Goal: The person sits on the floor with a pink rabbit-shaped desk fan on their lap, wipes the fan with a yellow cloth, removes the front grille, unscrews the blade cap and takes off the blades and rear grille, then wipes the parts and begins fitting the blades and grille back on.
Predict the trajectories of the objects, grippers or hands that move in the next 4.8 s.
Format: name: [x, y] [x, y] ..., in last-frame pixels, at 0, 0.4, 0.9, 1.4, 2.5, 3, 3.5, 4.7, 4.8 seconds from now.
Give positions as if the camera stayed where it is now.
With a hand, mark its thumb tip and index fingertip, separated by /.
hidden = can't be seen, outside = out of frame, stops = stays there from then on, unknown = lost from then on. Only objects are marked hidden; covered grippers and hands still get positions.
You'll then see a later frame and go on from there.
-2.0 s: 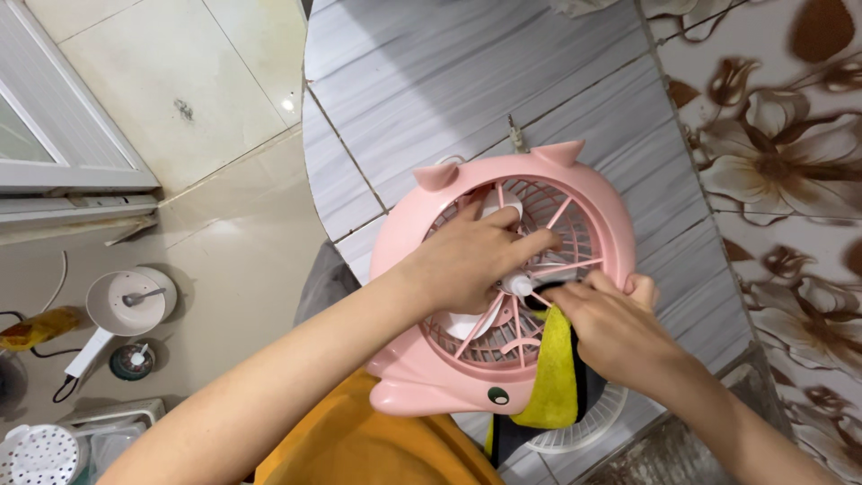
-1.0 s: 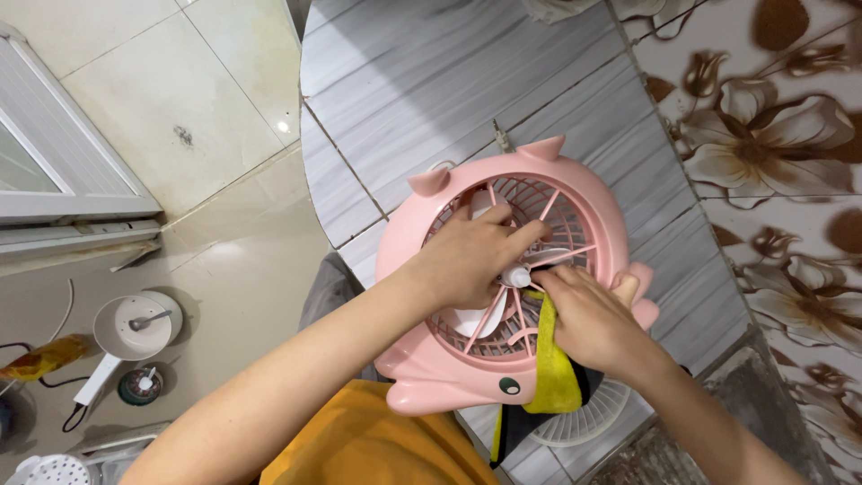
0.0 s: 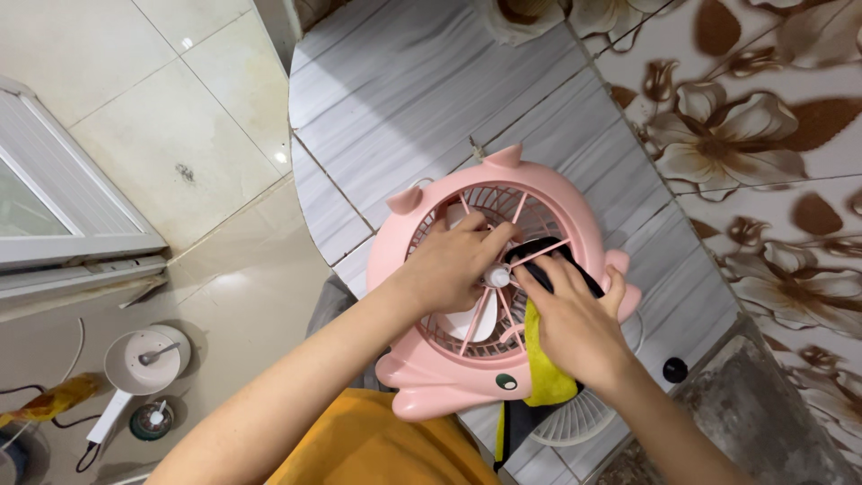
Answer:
pink rabbit-shaped desk fan: [492, 280] [488, 281] [483, 286] [480, 288] [474, 288] [473, 288] [476, 286] [502, 272] [502, 252]
yellow and dark grey cloth: [547, 353] [543, 355] [555, 362] [578, 362] [574, 352] [569, 352] [560, 354] [573, 361] [586, 342]
left hand: [483, 285]/[513, 237] [471, 287]/[508, 237] [471, 286]/[506, 244] [466, 291]/[502, 246] [473, 300]/[491, 246] [472, 299]/[492, 243] [466, 292]/[489, 247] [492, 278]/[491, 254] [493, 258]/[502, 238]
right hand: [551, 317]/[519, 265] [542, 317]/[513, 272] [531, 314]/[519, 264] [537, 286]/[548, 264] [523, 282]/[523, 278] [509, 293]/[500, 269] [591, 311]/[580, 293] [609, 316]/[615, 301] [652, 313]/[647, 301]

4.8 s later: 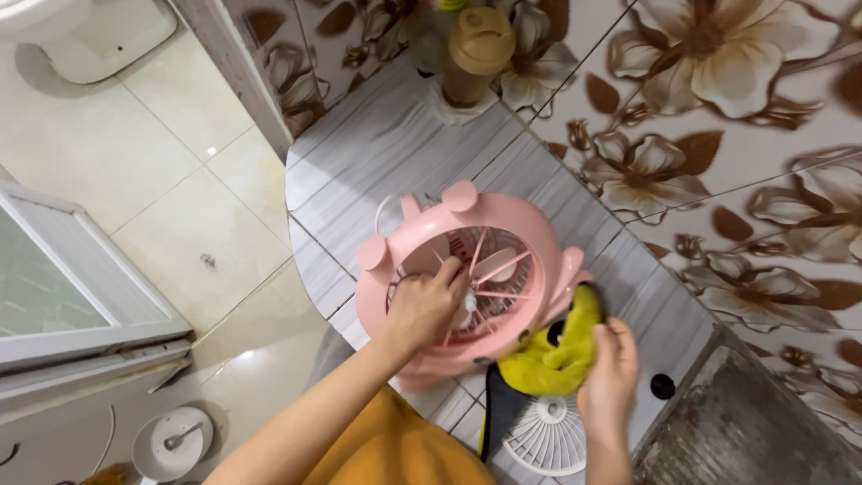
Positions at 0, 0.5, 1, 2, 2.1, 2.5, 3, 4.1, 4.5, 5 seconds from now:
pink rabbit-shaped desk fan: [462, 286] [476, 248] [465, 277] [461, 283] [459, 287] [464, 280] [461, 292] [450, 309] stops
yellow and dark grey cloth: [550, 357] [507, 352] [494, 365] [494, 358] [494, 358] [491, 345] [487, 346] [478, 375] stops
left hand: [455, 292]/[461, 274] [470, 280]/[482, 262] [457, 293]/[466, 280] [459, 296]/[456, 293] [460, 297]/[456, 295] [465, 296]/[463, 290] [462, 305]/[468, 297] [453, 316]/[460, 308] [456, 308]/[468, 296] [456, 310]/[463, 303]
right hand: [599, 323]/[595, 314] [531, 283]/[538, 269] [482, 304]/[501, 262] [504, 296]/[491, 276] [506, 296]/[495, 277] [500, 283]/[490, 262] [485, 297]/[491, 283] [469, 309]/[467, 279] [482, 307]/[487, 294] [479, 305]/[487, 291]

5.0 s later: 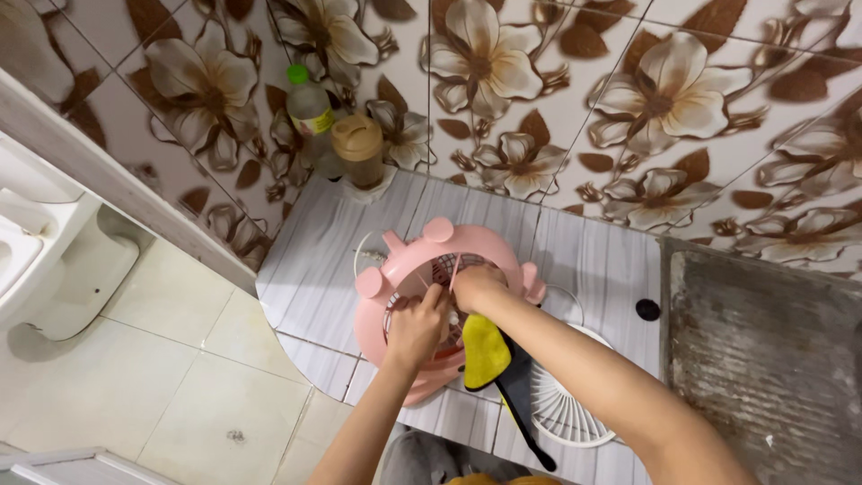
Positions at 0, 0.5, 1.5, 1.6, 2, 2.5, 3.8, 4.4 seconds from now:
pink rabbit-shaped desk fan: [440, 307] [428, 306] [424, 308] [424, 304] [425, 291] stops
yellow and dark grey cloth: [492, 357] [491, 364] [540, 358] [540, 357] [539, 349] [530, 344] [485, 301] [505, 313]
left hand: [443, 309]/[444, 301] [424, 309]/[426, 293] [414, 318]/[411, 289] [411, 312]/[410, 280] [411, 321]/[397, 277] [431, 309]/[405, 274] [424, 306]/[409, 257] [420, 306]/[405, 260]
right hand: [460, 298]/[462, 287] [484, 322]/[457, 303] [575, 299]/[551, 315] [569, 301]/[548, 328] [569, 293]/[550, 322] [555, 295]/[533, 315] [447, 284]/[445, 273] [429, 313]/[439, 303]

